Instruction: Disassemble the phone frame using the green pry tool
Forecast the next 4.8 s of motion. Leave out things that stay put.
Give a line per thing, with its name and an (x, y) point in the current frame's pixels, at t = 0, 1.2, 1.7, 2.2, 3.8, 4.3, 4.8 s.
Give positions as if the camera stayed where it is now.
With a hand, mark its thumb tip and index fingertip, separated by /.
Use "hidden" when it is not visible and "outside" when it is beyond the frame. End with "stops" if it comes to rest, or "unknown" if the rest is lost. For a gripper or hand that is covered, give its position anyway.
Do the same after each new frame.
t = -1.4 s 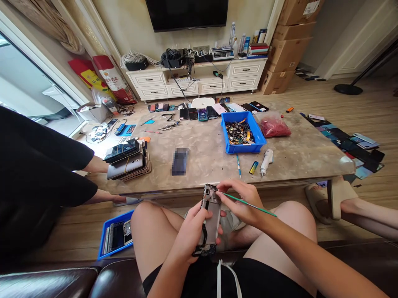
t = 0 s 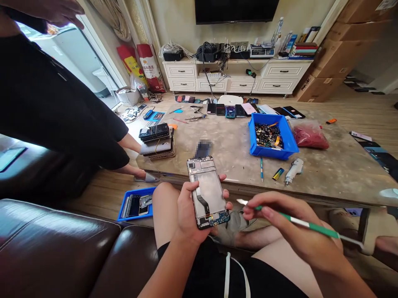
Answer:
opened phone frame: (208, 192) (206, 194) (194, 194) (203, 192) hidden hidden (184, 170)
green pry tool: (297, 221) (266, 274) (260, 263) (302, 213) hidden hidden (327, 119)
small blue circuit board: (218, 219) (222, 220) (217, 209) hidden hidden hidden hidden
left hand: (200, 179)/(224, 175) (192, 175)/(212, 167) (183, 181)/(201, 173) (195, 180)/(206, 171) unknown
right hand: (259, 212)/(251, 206) (245, 258)/(235, 254) (234, 240)/(229, 237) (268, 194)/(268, 187) unknown

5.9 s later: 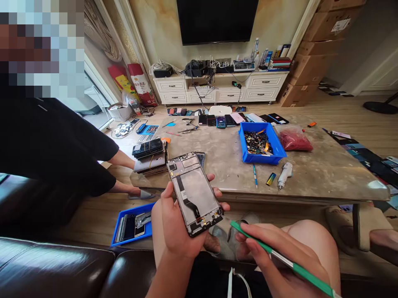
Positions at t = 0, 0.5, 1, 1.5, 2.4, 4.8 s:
opened phone frame: (195, 193) (186, 200) (184, 204) (185, 205) (168, 207) hidden
green pry tool: (280, 258) (276, 253) (267, 248) (259, 243) (242, 215) hidden
left hand: (177, 181)/(200, 169) (167, 190)/(189, 175) (164, 197)/(195, 183) (166, 199)/(197, 187) (148, 196)/(173, 182) outside

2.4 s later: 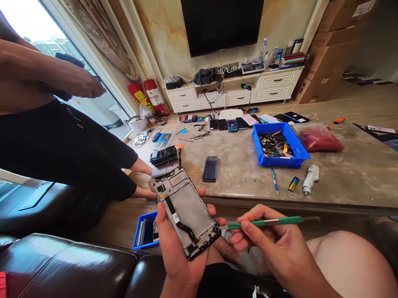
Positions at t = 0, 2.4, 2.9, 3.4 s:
opened phone frame: (187, 212) hidden (167, 205) (171, 187)
left hand: (168, 200)/(190, 187) outside (159, 191)/(167, 187) (160, 185)/(175, 170)

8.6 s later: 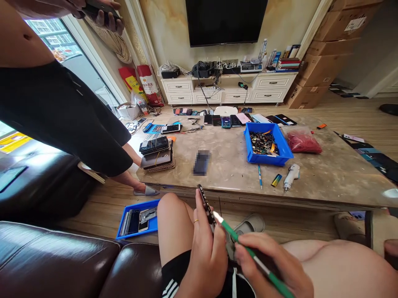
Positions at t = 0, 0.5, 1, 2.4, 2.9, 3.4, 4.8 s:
opened phone frame: hidden (213, 216) hidden (221, 215) (222, 214) (217, 211) (215, 216)
green pry tool: (252, 255) (247, 240) (238, 236) (242, 232) (240, 228) (236, 225) (232, 227)
right hand: (246, 244)/(243, 244) (244, 242)/(229, 233) (248, 242)/(237, 233) (254, 236)/(245, 234) (253, 229)/(244, 228) (247, 230)/(239, 225) (242, 232)/(234, 228)

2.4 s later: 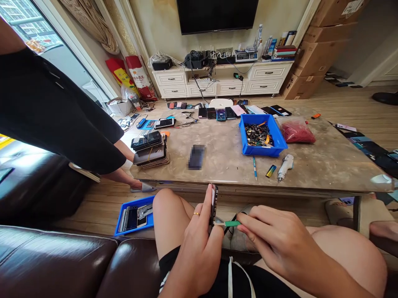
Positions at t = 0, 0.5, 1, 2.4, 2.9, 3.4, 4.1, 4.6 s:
opened phone frame: (213, 208) (214, 208) (210, 204) (208, 209) (207, 208) (205, 207) (204, 210) (206, 212)
green pry tool: (233, 223) (232, 220) (228, 217) (225, 219) (224, 218) (222, 219) (223, 224) (226, 228)
left hand: (213, 220)/(209, 188) (213, 218)/(210, 188) (211, 212)/(206, 186) (214, 215)/(202, 190) (218, 212)/(201, 188) (216, 210)/(199, 190) (217, 215)/(198, 188) (221, 219)/(200, 189)
right hand: (245, 227)/(236, 226) (244, 221)/(236, 219) (239, 222)/(231, 217) (234, 223)/(226, 220) (233, 224)/(227, 220) (230, 224)/(225, 217) (233, 230)/(226, 226) (235, 231)/(234, 242)

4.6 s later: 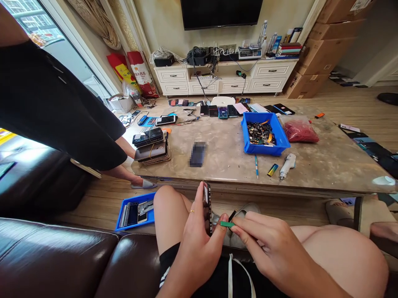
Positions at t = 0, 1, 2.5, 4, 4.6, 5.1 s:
opened phone frame: (208, 209) hidden hidden (206, 200) (203, 198) (205, 201)
green pry tool: (228, 224) (224, 221) (225, 225) (219, 217) (217, 215) (220, 218)
right hand: (237, 228)/(235, 239) (235, 227)/(230, 230) (235, 231)/(230, 236) (226, 220)/(223, 223) (226, 219)/(219, 217) (225, 219)/(226, 233)

